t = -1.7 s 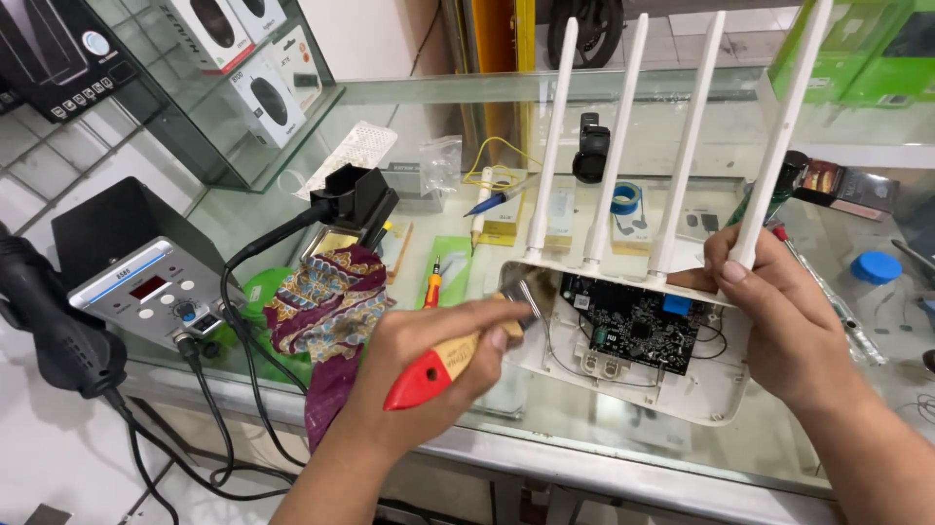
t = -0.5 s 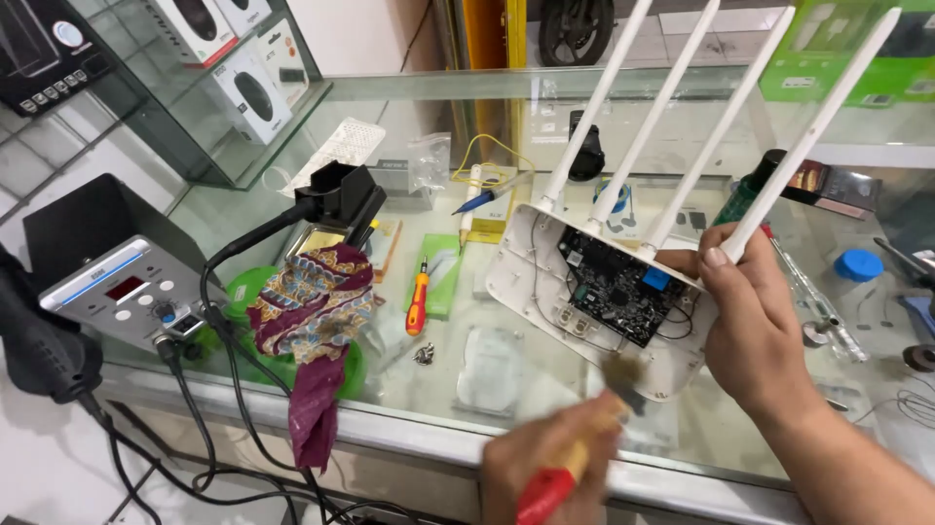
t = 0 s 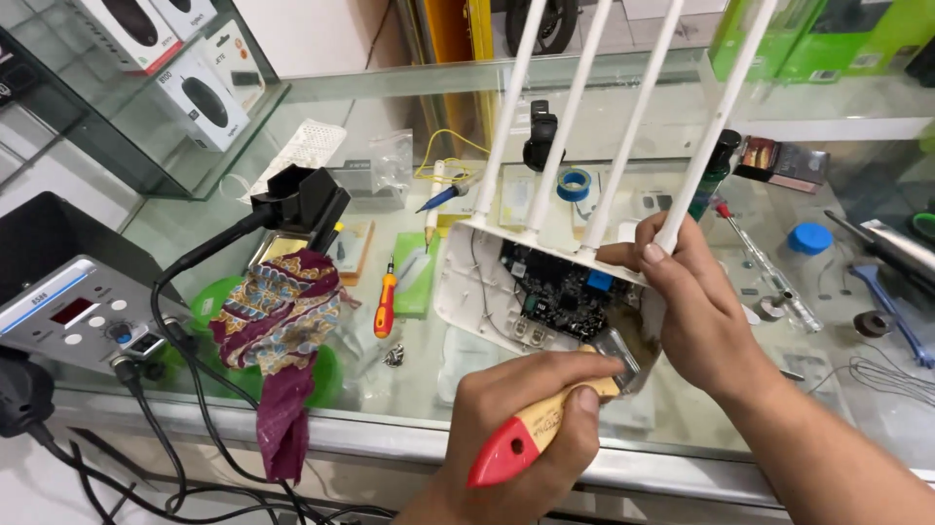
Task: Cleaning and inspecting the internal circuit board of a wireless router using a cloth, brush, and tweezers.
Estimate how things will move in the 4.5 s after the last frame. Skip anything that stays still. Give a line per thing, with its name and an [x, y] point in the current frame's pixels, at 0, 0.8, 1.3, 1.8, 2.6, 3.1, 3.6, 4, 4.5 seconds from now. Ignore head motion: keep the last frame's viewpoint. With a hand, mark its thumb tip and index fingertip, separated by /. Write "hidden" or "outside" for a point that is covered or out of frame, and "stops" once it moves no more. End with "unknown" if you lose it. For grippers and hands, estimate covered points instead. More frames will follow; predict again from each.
white four-antenna router with exposed circuit board: [552, 299] [570, 294] [567, 294] [550, 418] [498, 368] [520, 374] stops
wooden paintbrush with red-tipped handle: [552, 414] [535, 402] [435, 368] [322, 374] [344, 310] stops
curved metal tweezers: hidden hidden hidden [743, 383] [743, 383] [707, 358] [626, 423] [567, 377] [504, 328]
left hand: [585, 397]/[612, 373] [575, 406]/[573, 377] [467, 379]/[469, 350] [334, 393]/[331, 341] [387, 364]/[352, 305] [361, 358]/[344, 308] [544, 507]/[537, 428] [453, 338]/[447, 300] [488, 355]/[497, 339]
right hand: [652, 246]/[638, 246] [660, 243]/[651, 249] [665, 243]/[657, 245] [601, 318]/[565, 308] [567, 299]/[584, 307] [722, 342]/[721, 329] [659, 455]/[657, 432] [598, 318]/[583, 294] [618, 358]/[617, 346]

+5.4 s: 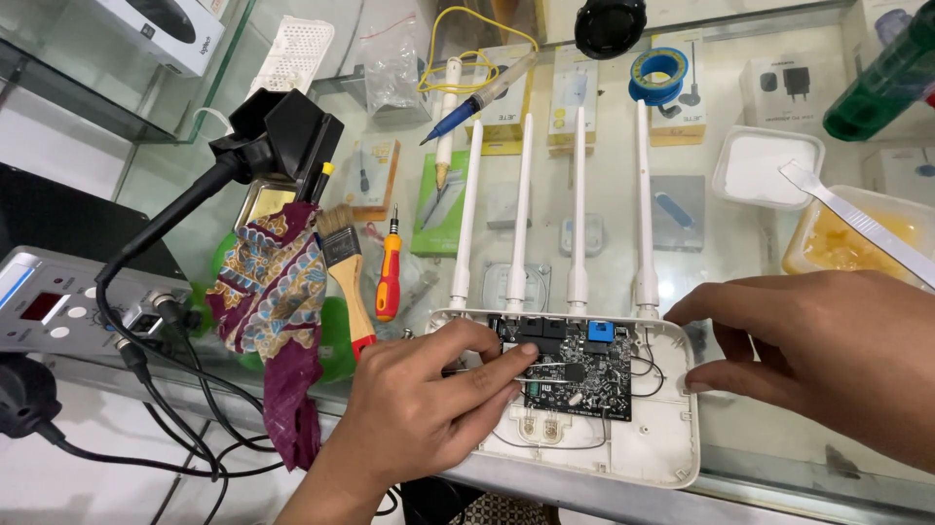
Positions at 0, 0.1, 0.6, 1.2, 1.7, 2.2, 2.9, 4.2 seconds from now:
curved metal tweezers: [530, 373] [530, 372] [531, 372] [540, 374] [622, 358] [626, 362] [625, 366] [577, 446]
left hand: [512, 376]/[534, 351] [512, 375]/[536, 351] [515, 373]/[536, 359] [513, 372]/[534, 352] [570, 355]/[588, 347] [566, 347]/[586, 347] [562, 346]/[587, 348] [549, 435]/[555, 420]

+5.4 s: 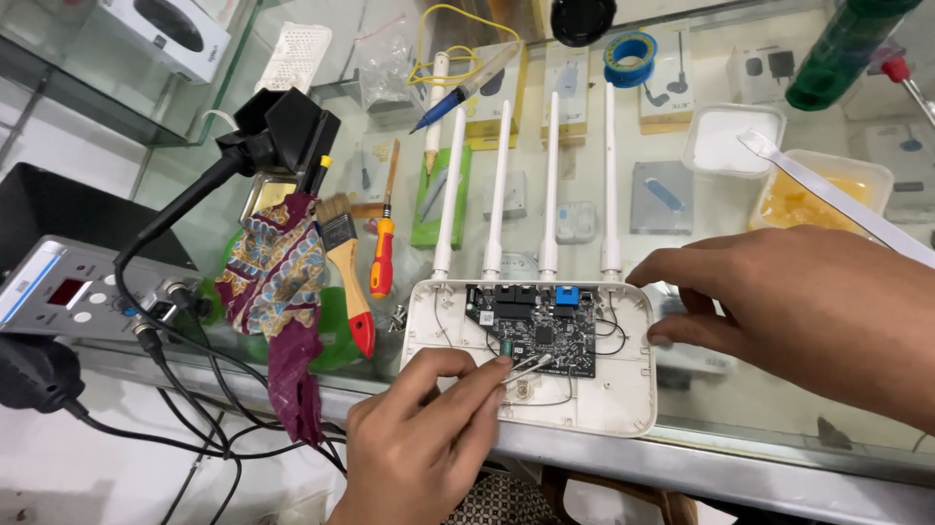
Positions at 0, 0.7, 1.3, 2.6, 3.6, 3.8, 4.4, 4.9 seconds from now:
curved metal tweezers: [516, 375] [537, 374] [541, 363] [537, 342] [553, 343] [552, 343] [295, 357] [408, 375]
left hand: [497, 384]/[507, 366] [500, 385]/[529, 370] [520, 375]/[534, 356] [518, 350]/[533, 335] [513, 354]/[543, 337] [515, 360]/[543, 339] [286, 360]/[300, 337] [402, 378]/[407, 362]
right hand: [655, 333]/[648, 292] [653, 330]/[645, 291] [654, 332]/[645, 293] [654, 332]/[644, 293] [657, 331]/[644, 292] [659, 330]/[642, 290] [646, 309]/[684, 313] [643, 300]/[676, 301]

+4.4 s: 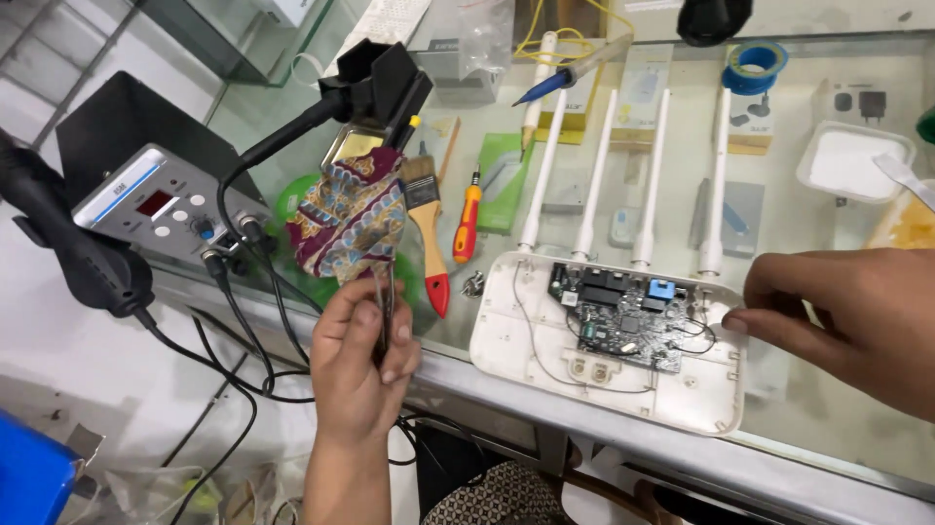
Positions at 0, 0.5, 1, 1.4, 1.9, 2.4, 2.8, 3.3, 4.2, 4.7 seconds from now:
curved metal tweezers: [386, 306] [509, 339] [542, 318] [547, 319] [549, 321] [536, 313] [542, 313] [546, 321] [519, 301] [523, 298]
left hand: [379, 307]/[391, 288] [504, 341]/[510, 327] [530, 326]/[538, 307] [536, 319]/[544, 307] [537, 323]/[546, 312] [527, 314]/[530, 302] [533, 311]/[537, 304] [537, 319]/[542, 311] [510, 305]/[508, 293] [512, 303]/[512, 295]
right hand: [736, 318]/[775, 327] [733, 309]/[766, 315] [730, 307]/[771, 318] [727, 306]/[770, 317] [732, 306]/[767, 315] [733, 306]/[765, 312] [733, 307]/[764, 313] [731, 309]/[762, 310] stops

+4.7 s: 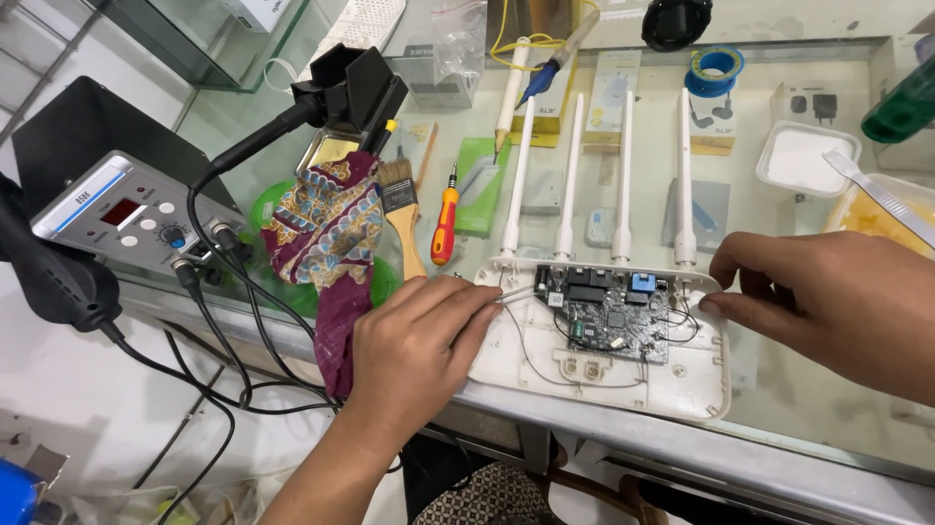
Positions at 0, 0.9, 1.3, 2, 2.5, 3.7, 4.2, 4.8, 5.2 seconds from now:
curved metal tweezers: [507, 296] [455, 259] [546, 321] [584, 314] [585, 316] [583, 316] [591, 315] [585, 320] [593, 319]
left hand: [496, 301]/[496, 294] [443, 276]/[447, 259] [535, 322]/[535, 306] [574, 314]/[575, 309] [574, 318]/[573, 308] [570, 315]/[575, 307] [580, 316]/[585, 305] [572, 323]/[578, 309] [577, 322]/[588, 309]

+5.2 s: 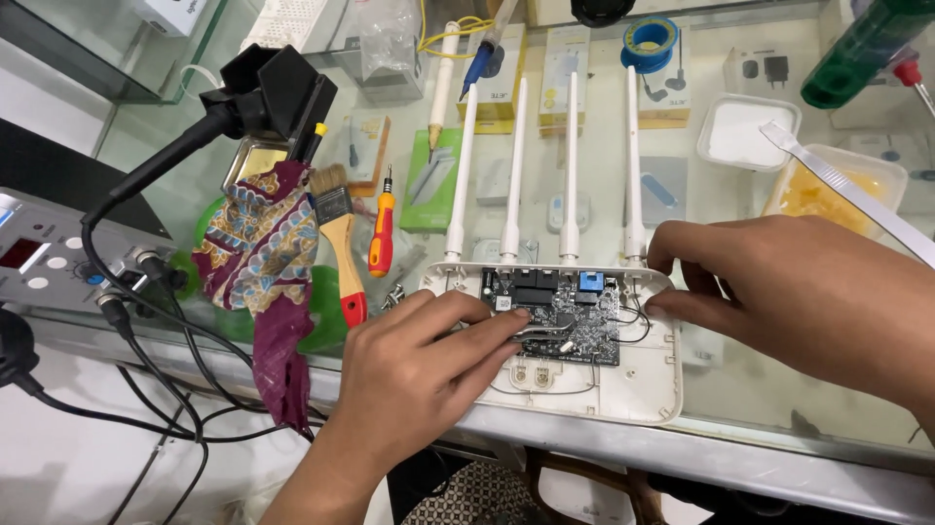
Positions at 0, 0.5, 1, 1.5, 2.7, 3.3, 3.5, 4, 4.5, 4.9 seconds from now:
curved metal tweezers: [532, 332] [535, 331] [559, 326] [570, 326] [565, 328] [523, 320] [530, 325] [542, 327] [528, 328] [530, 325]
left hand: [516, 337]/[525, 323] [518, 327]/[519, 328] [527, 309]/[522, 329] [520, 302]/[520, 332] [531, 306]/[521, 329] [500, 328]/[507, 316] [511, 332]/[531, 319] [506, 337]/[540, 321] [497, 335]/[529, 323] [496, 336]/[530, 322]
right hand: [654, 305]/[673, 288] [656, 305]/[675, 293] [661, 308]/[675, 292] [665, 311]/[674, 292] [663, 312]/[675, 292] [650, 426]/[678, 259] [643, 470]/[598, 264] [649, 464]/[595, 263] [648, 461]/[594, 262] [643, 459]/[592, 263]

